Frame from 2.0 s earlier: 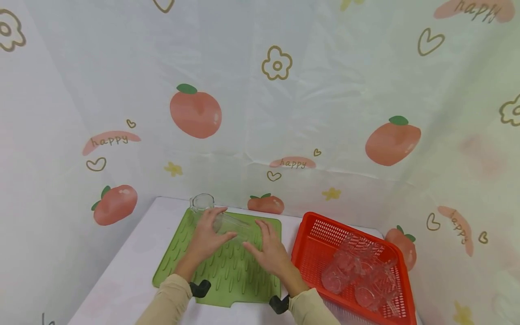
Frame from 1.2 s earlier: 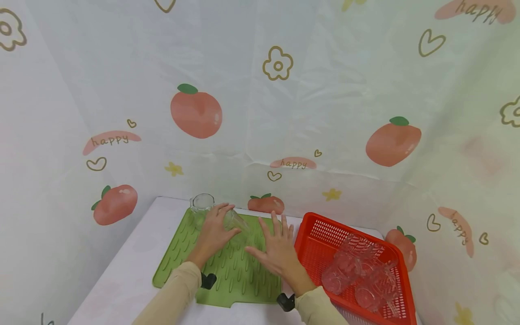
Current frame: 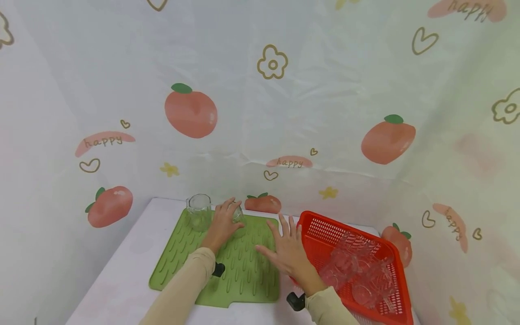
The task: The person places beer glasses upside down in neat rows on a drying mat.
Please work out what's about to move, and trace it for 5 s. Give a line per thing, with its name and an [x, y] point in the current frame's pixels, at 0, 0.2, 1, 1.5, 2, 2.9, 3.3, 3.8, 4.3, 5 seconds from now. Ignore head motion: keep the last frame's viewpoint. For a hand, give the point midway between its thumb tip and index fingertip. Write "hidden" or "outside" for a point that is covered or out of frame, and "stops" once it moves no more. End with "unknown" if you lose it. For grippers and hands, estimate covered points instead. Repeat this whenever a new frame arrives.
left hand: [239, 215] [240, 214] [240, 213] [240, 212] [229, 213] [205, 217] [194, 223] [190, 233] [190, 243] [191, 247]
right hand: [260, 235] [262, 235] [271, 235] [280, 231] [295, 232] [314, 237] [322, 240] [328, 248] [331, 256] [335, 261]

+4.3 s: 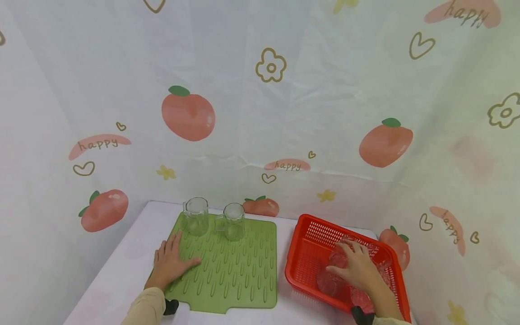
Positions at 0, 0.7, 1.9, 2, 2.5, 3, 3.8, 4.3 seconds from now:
clear glass beer mug: [335, 274] [334, 273] [332, 273] [332, 272] [331, 272] [328, 266] [321, 244] [310, 238]
right hand: [330, 259] [334, 264] [325, 269] [325, 269] [328, 266] [328, 257] [325, 239] [318, 235]

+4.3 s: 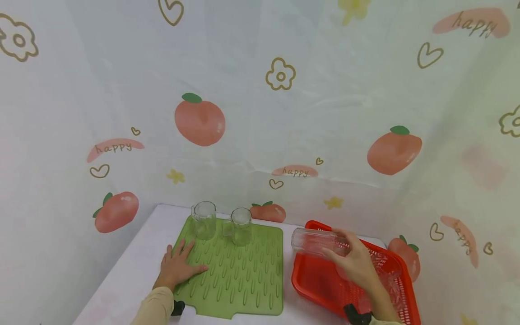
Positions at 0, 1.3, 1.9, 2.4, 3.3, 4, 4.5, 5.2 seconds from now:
clear glass beer mug: [318, 243] [286, 241] [274, 240] [269, 242] [260, 242] [253, 243] [254, 245] [257, 247]
left hand: [196, 256] [196, 256] [196, 256] [196, 251] [228, 241] [240, 238] [244, 236] [252, 235]
right hand: [326, 241] [295, 241] [285, 240] [279, 242] [271, 241] [267, 242] [265, 245] [263, 251]

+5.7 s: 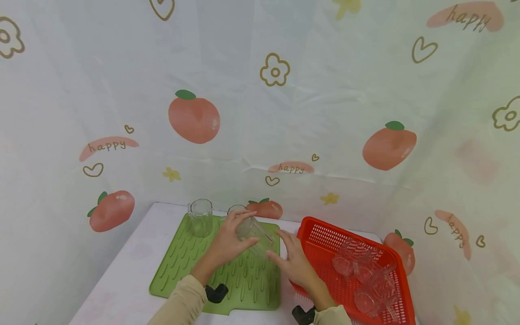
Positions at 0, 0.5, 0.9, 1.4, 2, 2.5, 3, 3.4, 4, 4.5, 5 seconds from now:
clear glass beer mug: [257, 240] [259, 238] [261, 234] [266, 233] [267, 231] stops
left hand: [255, 228] [260, 230] [263, 228] [275, 229] [276, 227] [275, 226] [276, 226] [277, 224] [274, 218] [264, 218] [252, 217]
right hand: [269, 243] [286, 238] [297, 239] [305, 239] [313, 240] [317, 240] [321, 241] [322, 242] [329, 240] [333, 241] [335, 241]

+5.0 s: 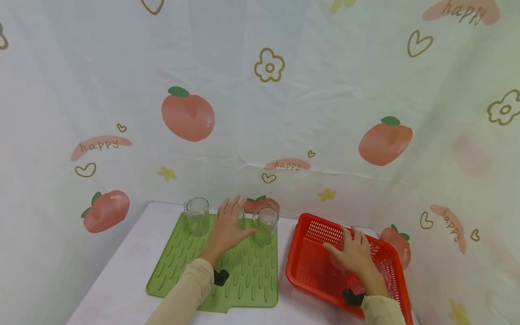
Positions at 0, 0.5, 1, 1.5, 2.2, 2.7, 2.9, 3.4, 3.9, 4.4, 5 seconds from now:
clear glass beer mug: [341, 255] [341, 255] [341, 255] [341, 255] [341, 255] [338, 255] [338, 254] [337, 253] [336, 249] [334, 239] [322, 230]
left hand: [248, 216] [236, 219] [214, 224] [195, 231] [179, 245] [180, 252] [181, 254] stops
right hand: [332, 237] [334, 238] [338, 241] [341, 244] [340, 243] [338, 243] [338, 243] [337, 244] [336, 241] [335, 235] [327, 227]

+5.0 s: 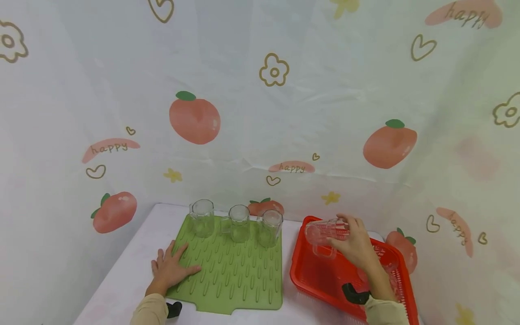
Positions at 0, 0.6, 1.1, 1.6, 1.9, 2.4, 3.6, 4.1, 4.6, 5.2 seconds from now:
clear glass beer mug: [327, 232] [312, 228] [297, 228] [284, 231] [276, 231] [262, 232] [240, 243] [231, 245] [227, 246] [223, 245]
right hand: [332, 229] [316, 227] [304, 227] [293, 229] [285, 230] [273, 232] [250, 242] [242, 244] [237, 246] [233, 245]

